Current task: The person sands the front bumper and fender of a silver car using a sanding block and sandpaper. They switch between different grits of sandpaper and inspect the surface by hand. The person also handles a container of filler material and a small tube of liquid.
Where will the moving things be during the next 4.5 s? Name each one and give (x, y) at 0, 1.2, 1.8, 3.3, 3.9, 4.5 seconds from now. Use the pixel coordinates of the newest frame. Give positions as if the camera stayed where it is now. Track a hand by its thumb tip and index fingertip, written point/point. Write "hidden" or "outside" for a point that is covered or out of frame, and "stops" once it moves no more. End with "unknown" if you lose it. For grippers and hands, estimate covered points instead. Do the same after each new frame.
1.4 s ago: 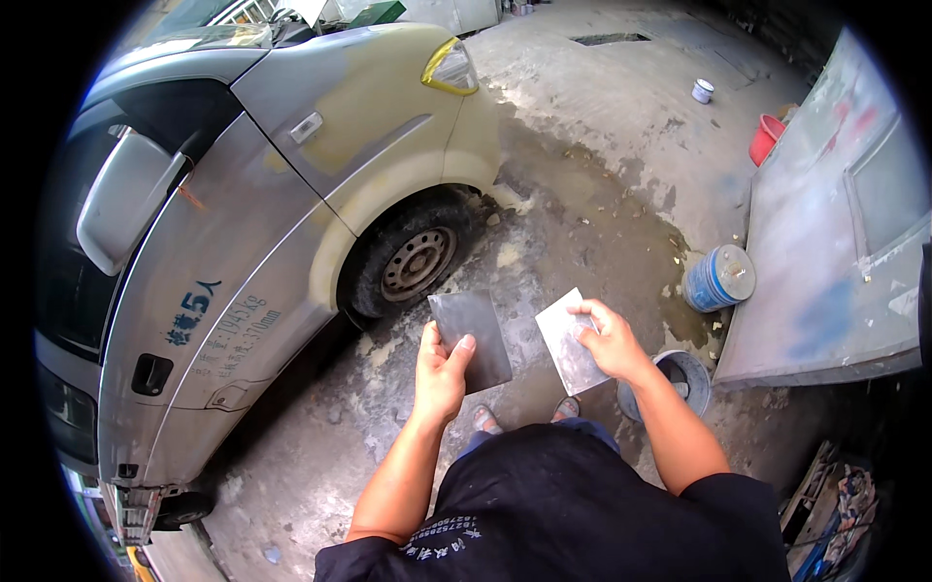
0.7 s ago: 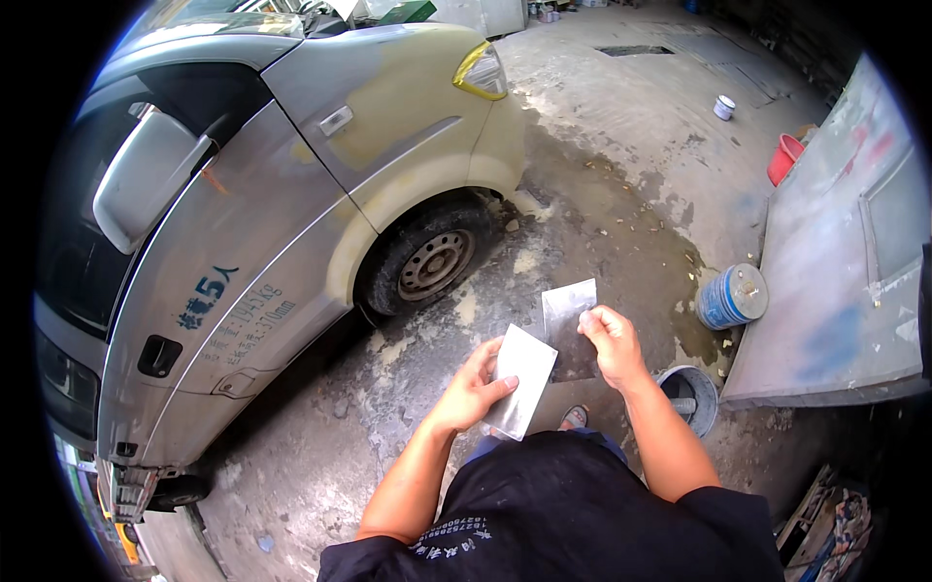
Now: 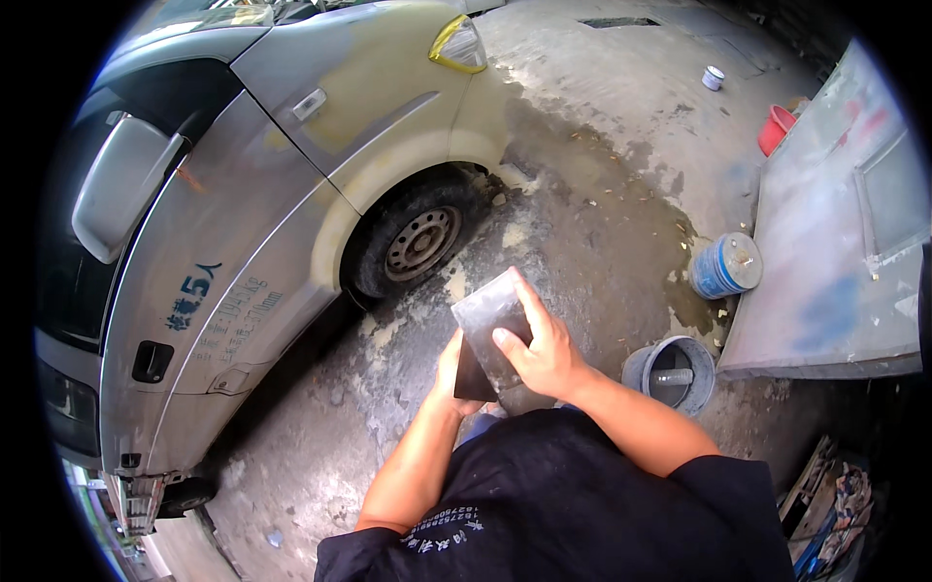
dark metal putty scraper: (472, 372) (466, 325) (465, 327) (468, 363) (484, 362) (497, 393)
shiny steel putty scraper: (504, 338) (533, 366) (521, 346) (524, 322) (533, 312) (492, 324)
left hand: (464, 315)/(504, 314) (476, 325)/(431, 283) (460, 332)/(429, 293) (440, 354)/(477, 330) (449, 346)/(489, 332) (493, 370)/(510, 367)
right hand: (507, 330)/(522, 264) (533, 344)/(523, 294) (525, 340)/(530, 287) (526, 321)/(550, 265) (530, 315)/(562, 255) (504, 345)/(503, 326)

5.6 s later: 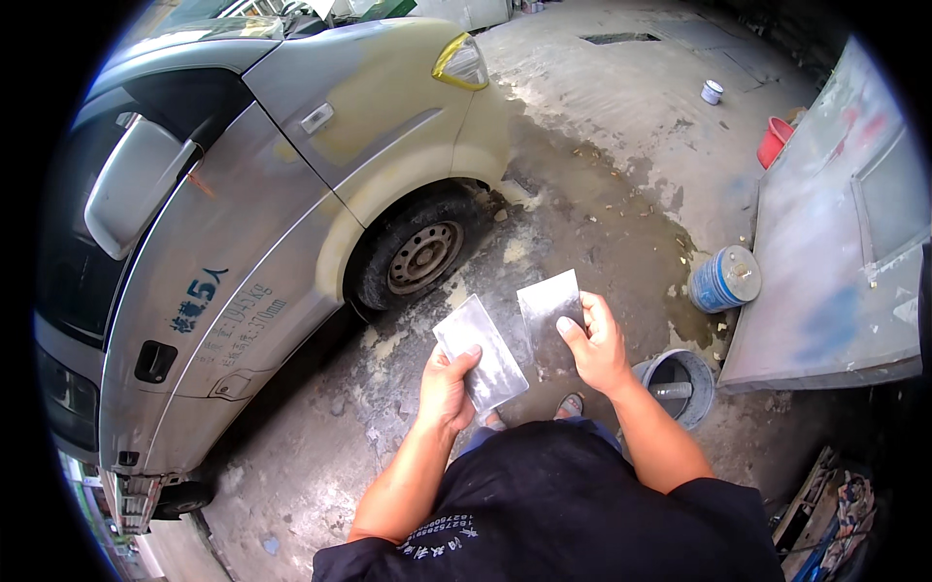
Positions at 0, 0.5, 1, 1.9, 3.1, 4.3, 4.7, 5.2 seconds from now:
dark metal putty scraper: (481, 354) (484, 339) (490, 341) (509, 336) (477, 310) (499, 333) (508, 340) (534, 375)
shiny steel putty scraper: (553, 320) (533, 347) (533, 355) (547, 357) (545, 344) (587, 349) (595, 317) (580, 360)
left hand: (481, 348)/(478, 327) (483, 334)/(469, 314) (497, 339)/(486, 329) (512, 339)/(503, 332) (487, 316)/(472, 298) (506, 325)/(499, 298) (509, 325)/(509, 312) (561, 332)/(557, 321)
right hand: (562, 323)/(570, 298) (535, 361)/(529, 328) (533, 364)/(528, 328) (548, 361)/(543, 328) (551, 354)/(545, 319) (583, 330)/(586, 340) (602, 298)/(614, 307) (583, 358)/(592, 350)

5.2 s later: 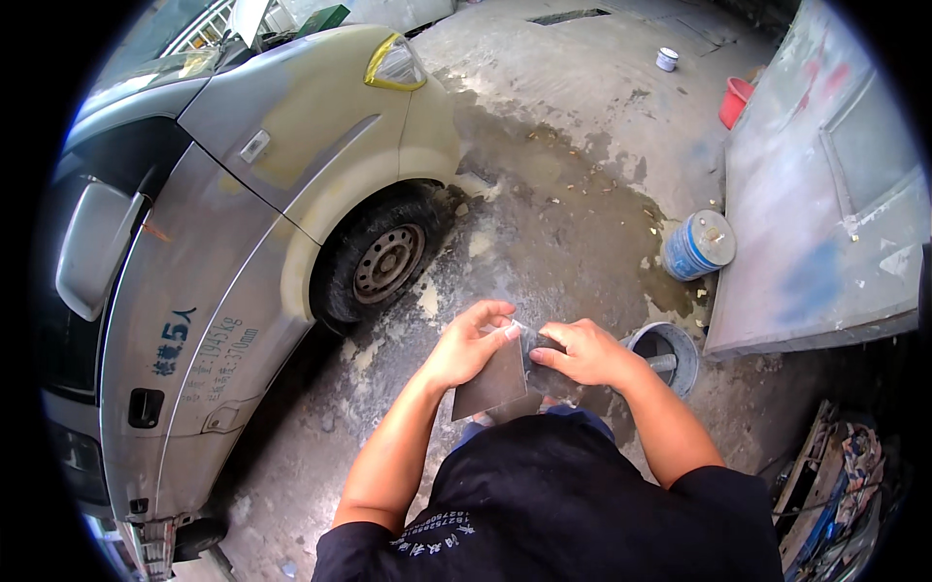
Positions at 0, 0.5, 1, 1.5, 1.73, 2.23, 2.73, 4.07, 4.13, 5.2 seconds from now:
dark metal putty scraper: (491, 377) (536, 370) (512, 337) (493, 254) (489, 244) (527, 198) (551, 183) (514, 177) (512, 177) (572, 167)
shiny steel putty scraper: (536, 356) (571, 344) (554, 291) (503, 206) (511, 195) (563, 159) (567, 151) (528, 143) (528, 144) (570, 109)
left hand: (512, 330)/(509, 319) (555, 326)/(550, 337) (521, 292)/(520, 307) (506, 214)/(509, 208) (502, 205)/(506, 214) (524, 163)/(532, 172) (539, 147)/(540, 148) (512, 137)/(512, 145) (507, 137)/(506, 146) (566, 133)/(570, 144)
right hand: (538, 354)/(549, 344) (580, 336)/(586, 330) (558, 266)/(566, 271) (515, 192)/(525, 203) (520, 176)/(529, 187) (569, 141)/(575, 151) (572, 133)/(572, 140) (529, 131)/(536, 136) (537, 131)/(544, 137) (573, 99)/(568, 98)

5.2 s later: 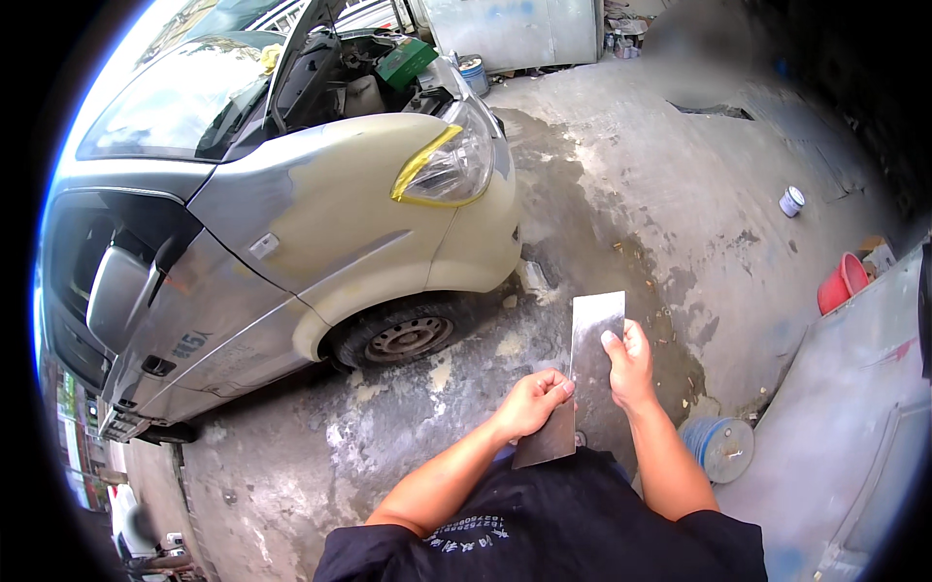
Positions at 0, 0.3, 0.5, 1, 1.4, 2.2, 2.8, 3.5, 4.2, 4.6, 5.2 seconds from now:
dark metal putty scraper: (548, 429) (541, 408) (546, 383) (555, 365) (558, 365) (577, 378) (635, 364) (694, 377) (711, 260) (737, 242) (794, 212)
shiny steel putty scraper: (597, 345) (634, 349) (636, 355) (620, 387) (625, 370) (625, 401) (663, 432) (692, 411) (738, 242) (743, 227) (811, 221)
left hand: (570, 382)/(569, 394) (542, 363)/(552, 390) (550, 372)/(551, 365) (558, 363)/(544, 339) (559, 363)/(547, 339) (587, 372)/(582, 346) (639, 366)/(637, 344) (693, 366)/(689, 354) (710, 240)/(702, 252) (744, 228)/(734, 234) (796, 197)/(790, 203)
right hand: (608, 334)/(606, 325) (637, 343)/(638, 330) (635, 362)/(629, 350) (609, 390)/(603, 366) (602, 394)/(598, 367) (626, 398)/(618, 384) (678, 415)/(679, 408) (694, 388)/(696, 398) (745, 239)/(741, 251) (749, 229)/(753, 237) (814, 216)/(811, 219)

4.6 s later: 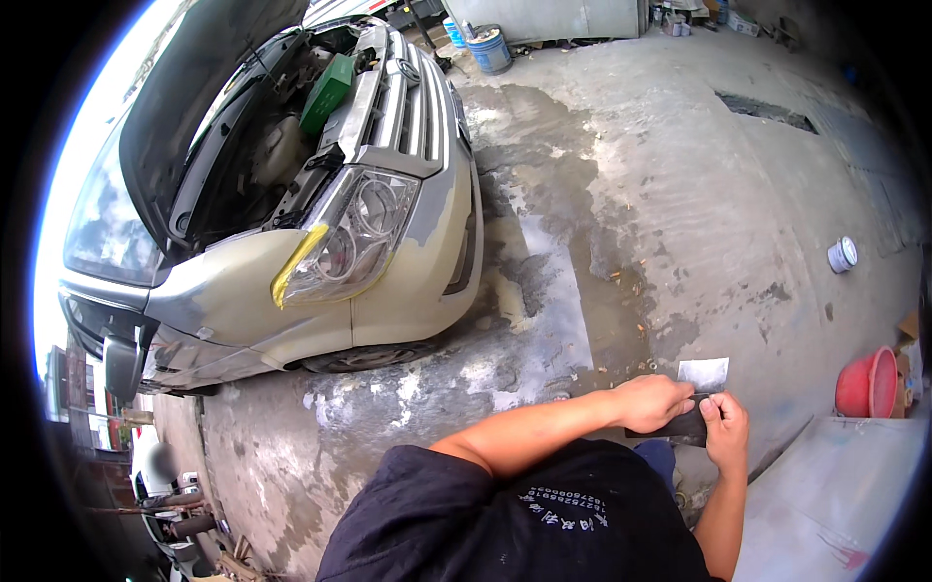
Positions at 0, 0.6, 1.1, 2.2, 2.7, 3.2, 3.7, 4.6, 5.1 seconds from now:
dark metal putty scraper: (670, 419) (812, 358) (830, 274) (677, 150) (654, 164) (642, 172) (653, 180) (655, 193) (658, 201)
shiny steel putty scraper: (700, 391) (837, 365) (847, 297) (685, 158) (661, 173) (646, 178) (659, 190) (659, 204) (662, 211)
left hand: (692, 404)/(678, 401) (826, 337)/(815, 336) (829, 256)/(833, 264) (518, 204)/(493, 190) (466, 211)/(450, 191) (451, 217)/(430, 197) (612, 270)/(603, 291) (463, 209)/(440, 192) (456, 219)/(427, 202)
right hand: (705, 401)/(710, 408) (844, 359)/(840, 360) (852, 293)/(846, 286) (684, 152)/(688, 159) (658, 165)/(663, 172) (645, 176)/(654, 184) (656, 183)/(663, 189) (658, 196)/(666, 203) (660, 204)/(672, 212)

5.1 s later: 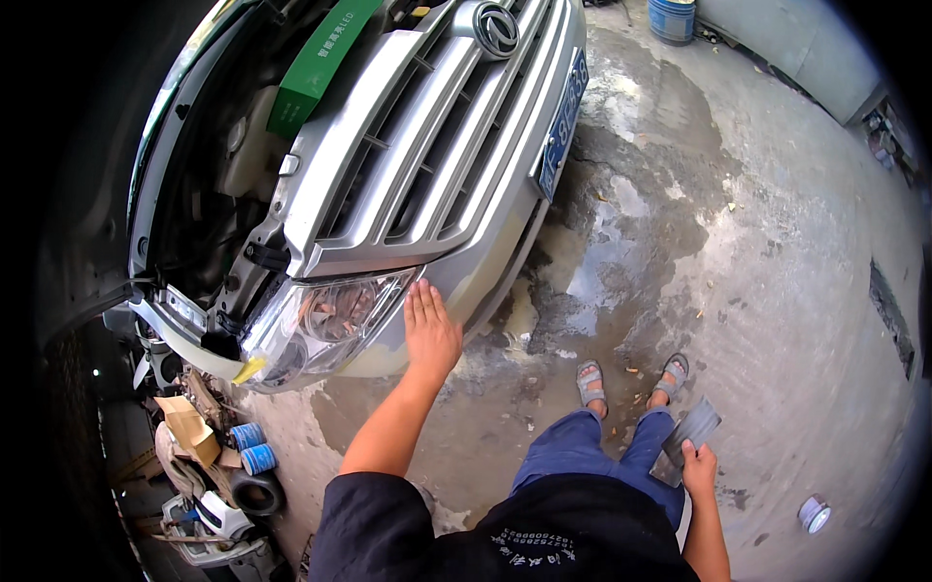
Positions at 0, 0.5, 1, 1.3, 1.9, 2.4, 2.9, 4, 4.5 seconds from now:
dark metal putty scraper: (692, 432) (680, 421) (684, 388) (679, 390) (669, 393) (672, 410) stops
left hand: (458, 324)/(431, 287) (576, 465)/(563, 450) (599, 456)/(583, 444) (587, 441)/(572, 432) (536, 407)/(516, 385) (467, 311)/(443, 274) (438, 335)/(429, 299) (443, 333)/(437, 296) (473, 303)/(471, 268)
right hand: (687, 442)/(690, 454) (678, 438)/(678, 441) (664, 412)/(667, 417) (668, 407)/(674, 413) (663, 411)/(671, 414) (666, 421)/(673, 426) (668, 420)/(671, 427) stops

